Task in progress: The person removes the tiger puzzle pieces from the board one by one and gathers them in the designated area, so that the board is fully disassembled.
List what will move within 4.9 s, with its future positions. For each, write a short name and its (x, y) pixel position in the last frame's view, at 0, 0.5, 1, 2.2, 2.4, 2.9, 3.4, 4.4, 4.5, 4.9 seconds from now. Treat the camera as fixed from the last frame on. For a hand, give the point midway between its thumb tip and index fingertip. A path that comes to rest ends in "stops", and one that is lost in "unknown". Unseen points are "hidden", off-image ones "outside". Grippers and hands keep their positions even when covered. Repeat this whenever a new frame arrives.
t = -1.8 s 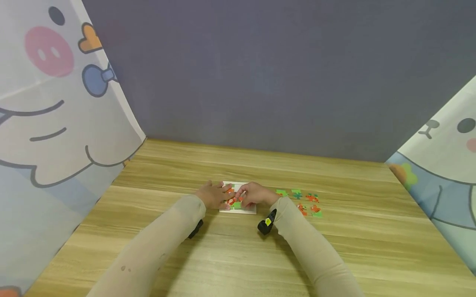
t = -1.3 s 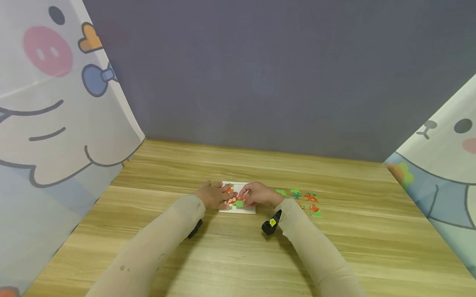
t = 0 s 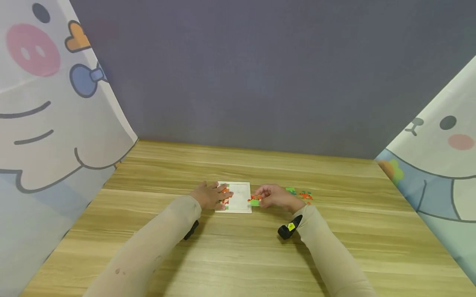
green and orange puzzle edge piece: (254, 201) (261, 203) (268, 204) (283, 209) (286, 209) (284, 210) (279, 208) stops
right hand: (257, 205) (264, 206) (272, 207) (288, 212) (290, 212) (288, 210) (283, 209) (282, 208) (281, 207) (278, 201)

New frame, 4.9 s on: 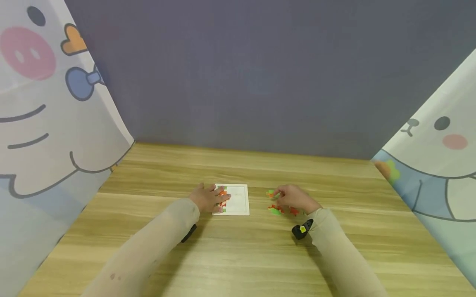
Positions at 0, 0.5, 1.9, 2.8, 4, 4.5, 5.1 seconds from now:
right hand: (276, 202) (257, 201) (227, 195) (223, 196) (223, 192) stops

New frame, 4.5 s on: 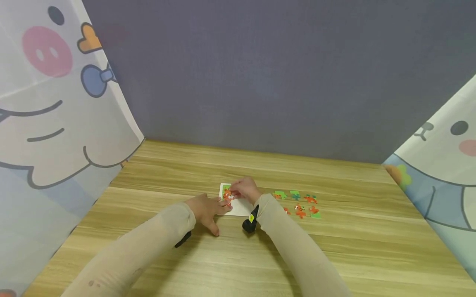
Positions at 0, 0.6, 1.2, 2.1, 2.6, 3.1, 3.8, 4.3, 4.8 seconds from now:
green and orange puzzle corner piece: (227, 190) (228, 188) (228, 187) (238, 185) (241, 189) (250, 193) (260, 198) (267, 206) (275, 213)
left hand: (223, 226) (225, 220) (225, 214) stops
right hand: (228, 191) (229, 190) (228, 189) (238, 186) (242, 190) (251, 194) (262, 200) (270, 207) (278, 214)

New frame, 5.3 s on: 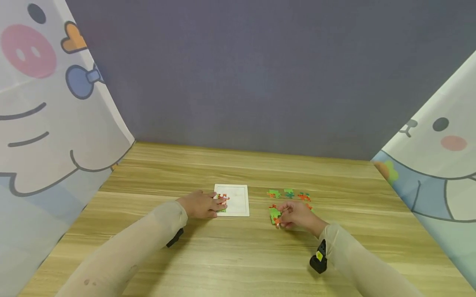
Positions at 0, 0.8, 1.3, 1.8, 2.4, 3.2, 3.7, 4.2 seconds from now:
right hand: (279, 220) (284, 227) (284, 227) (284, 228) (284, 228) (279, 222) (266, 208) (260, 202)

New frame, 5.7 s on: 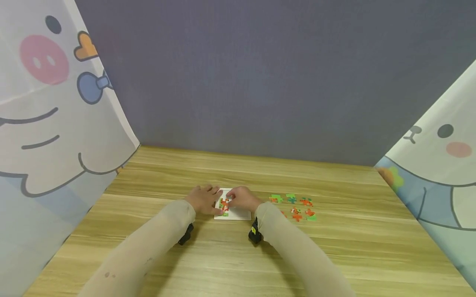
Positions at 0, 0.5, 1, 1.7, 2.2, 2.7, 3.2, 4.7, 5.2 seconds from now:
orange and white puzzle piece: (225, 203) (224, 203) (224, 201) (230, 200) (238, 204) (246, 205) (250, 207) (272, 214) (278, 214)
right hand: (225, 206) (225, 207) (225, 203) (231, 203) (238, 204) (248, 206) (253, 209) (275, 216) (282, 217)

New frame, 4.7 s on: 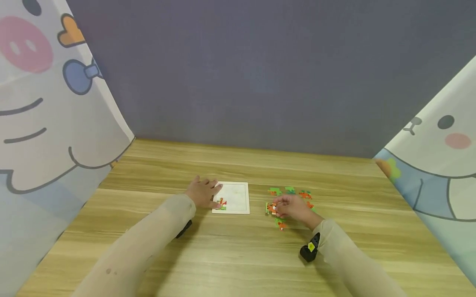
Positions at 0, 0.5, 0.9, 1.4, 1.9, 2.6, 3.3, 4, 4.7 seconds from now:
orange and white puzzle piece: (271, 209) (278, 209) (287, 212) (294, 213) (300, 218) (301, 222) (300, 224) (300, 224) hidden
right hand: (275, 210) (282, 211) (290, 213) (299, 215) (304, 220) (306, 224) (306, 225) (303, 222) (248, 202)

